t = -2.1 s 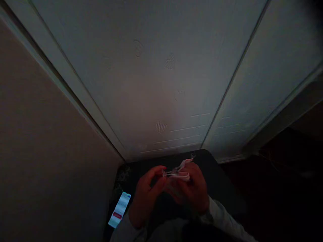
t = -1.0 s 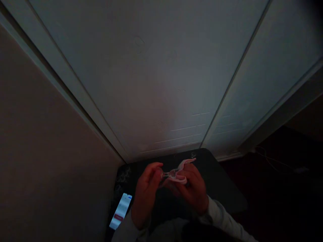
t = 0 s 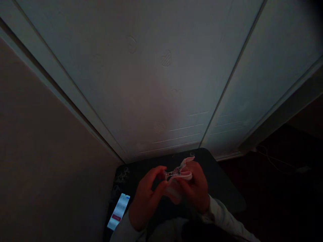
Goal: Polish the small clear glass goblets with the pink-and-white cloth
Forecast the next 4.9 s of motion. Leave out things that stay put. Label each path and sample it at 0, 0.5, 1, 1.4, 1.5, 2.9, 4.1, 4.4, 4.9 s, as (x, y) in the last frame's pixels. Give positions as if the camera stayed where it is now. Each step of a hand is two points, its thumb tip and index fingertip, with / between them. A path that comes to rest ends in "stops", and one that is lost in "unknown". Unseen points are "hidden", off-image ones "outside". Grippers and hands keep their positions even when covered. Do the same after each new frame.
small clear glass goblet: (175, 173) (169, 176) (170, 178) (176, 174) (177, 174) (173, 177) (166, 185) (166, 183) (175, 175)
pink-and-white cloth: (181, 177) (175, 177) (177, 179) (181, 179) (183, 178) (178, 181) (172, 187) (172, 185) (181, 179)
left hand: (164, 180)/(166, 169) (160, 179)/(163, 178) (160, 173)/(164, 184) (167, 184)/(168, 171) (168, 185)/(169, 171) (163, 186)/(164, 171) (156, 184)/(156, 195) (157, 177)/(157, 191) (168, 186)/(168, 169)
right hand: (178, 174)/(180, 177) (171, 178)/(173, 179) (173, 180)/(174, 182) (179, 176)/(181, 178) (181, 176)/(183, 179) (177, 179)/(177, 181) (169, 186)/(169, 191) (171, 183)/(169, 188) (180, 177)/(181, 179)

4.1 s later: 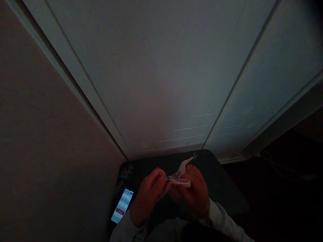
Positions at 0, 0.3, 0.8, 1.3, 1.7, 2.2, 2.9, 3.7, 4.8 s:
small clear glass goblet: (175, 177) (175, 175) (183, 170) (185, 168) (180, 171) (175, 172) (184, 172) (174, 175) (184, 173)
pink-and-white cloth: (181, 179) (181, 177) (189, 173) (192, 171) (186, 172) (182, 173) (191, 175) (181, 176) (191, 176)
left hand: (166, 175)/(165, 187) (166, 169)/(166, 183) (176, 179)/(176, 164) (177, 177)/(178, 167) (175, 177)/(172, 180) (166, 172)/(166, 164) (177, 179)/(178, 169) (165, 172)/(168, 183) (175, 178)/(176, 170)
right hand: (177, 178)/(178, 182) (179, 176)/(178, 180) (187, 172)/(188, 173) (189, 170)/(191, 171) (184, 171)/(184, 173) (179, 174)/(179, 176) (190, 174)/(190, 176) (178, 177)/(179, 179) (189, 174)/(190, 177)

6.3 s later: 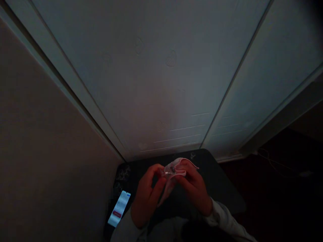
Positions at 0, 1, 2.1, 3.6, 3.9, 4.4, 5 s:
small clear glass goblet: (172, 171) (166, 176) (173, 174) (170, 178) (175, 174) (173, 174) (168, 179)
pink-and-white cloth: (175, 173) (170, 177) (178, 174) (174, 175) (180, 178) (177, 177) (173, 179)
left hand: (163, 177)/(165, 172) (162, 178)/(160, 185) (167, 182)/(168, 173) (161, 174)/(162, 193) (170, 181)/(168, 171) (168, 181)/(169, 179) (158, 172)/(164, 185)
right hand: (175, 175)/(173, 174) (169, 178)/(170, 181) (177, 176)/(178, 176) (172, 182)/(174, 184) (179, 175)/(180, 178) (176, 176)/(178, 178) (172, 183)/(171, 183)

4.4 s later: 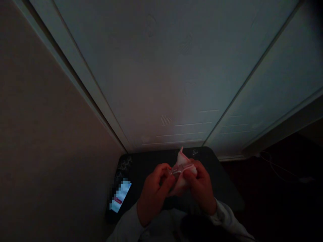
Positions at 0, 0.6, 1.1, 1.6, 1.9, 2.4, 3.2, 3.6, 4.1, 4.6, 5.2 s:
small clear glass goblet: (179, 169) (173, 173) (180, 168) (182, 172) (178, 171) (174, 172) (174, 165) (175, 164) (176, 169) (172, 174) (170, 163)
pink-and-white cloth: (182, 172) (178, 173) (184, 170) (185, 172) (182, 173) (179, 172) (179, 163) (181, 162) (182, 169) (179, 170) (174, 173)
left hand: (173, 175)/(174, 173) (163, 166)/(169, 179) (174, 177)/(175, 169) (174, 172)/(176, 183) (170, 179)/(165, 164) (166, 179)/(167, 170) (165, 160)/(167, 175) (168, 169)/(166, 157) (168, 172)/(169, 172) (157, 164)/(164, 168) (168, 171)/(165, 166)
right hand: (182, 170)/(183, 173) (177, 177)/(176, 178) (186, 166)/(182, 168) (185, 174)/(181, 177) (185, 171)/(180, 172) (182, 173)/(178, 175) (177, 169)/(177, 169) (179, 167)/(181, 167) (180, 172)/(180, 173) (175, 180)/(175, 179) (177, 158)/(171, 160)

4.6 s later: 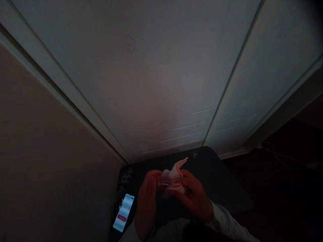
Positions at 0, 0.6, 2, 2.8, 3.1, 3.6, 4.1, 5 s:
small clear glass goblet: (169, 184) (167, 172) (171, 183) (172, 185) (172, 184) (173, 191) (168, 185) (162, 174)
pink-and-white cloth: (175, 179) (171, 182) (175, 190) (177, 189) (178, 185) (179, 190) (173, 181) (165, 171)
left hand: (153, 175)/(162, 178) (165, 180)/(162, 176) (169, 194)/(169, 197) (166, 189)/(168, 187) (168, 192)/(167, 180) (167, 200)/(166, 188) (160, 188)/(163, 191) (161, 175)/(158, 188)
right hand: (172, 190)/(171, 189) (172, 166)/(167, 168) (176, 173)/(173, 177) (181, 178)/(175, 179) (182, 183)/(180, 184) (180, 194)/(179, 192) (173, 190)/(173, 190) (165, 176)/(166, 178)

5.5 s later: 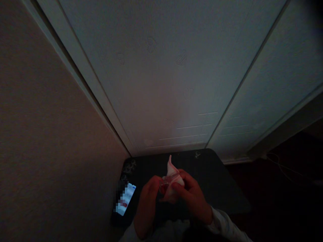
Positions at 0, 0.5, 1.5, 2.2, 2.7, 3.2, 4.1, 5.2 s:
small clear glass goblet: (170, 180) (174, 168) (172, 170) (174, 170) (173, 168) (173, 164) (174, 165) (179, 171)
pink-and-white cloth: (173, 180) (178, 169) (176, 170) (177, 167) (178, 168) (178, 163) (179, 166) (184, 171)
left hand: (165, 179)/(166, 190) (169, 174)/(166, 166) (164, 169)/(163, 167) (165, 165)/(167, 177) (164, 164)/(168, 166) (168, 168)/(165, 165) (171, 169)/(168, 166) (174, 177)/(172, 173)
right hand: (173, 183)/(173, 184) (179, 169)/(178, 169) (175, 172)/(176, 175) (176, 173)/(178, 176) (177, 170)/(181, 174) (178, 166)/(175, 167) (175, 168)/(179, 170) (190, 168)/(182, 170)

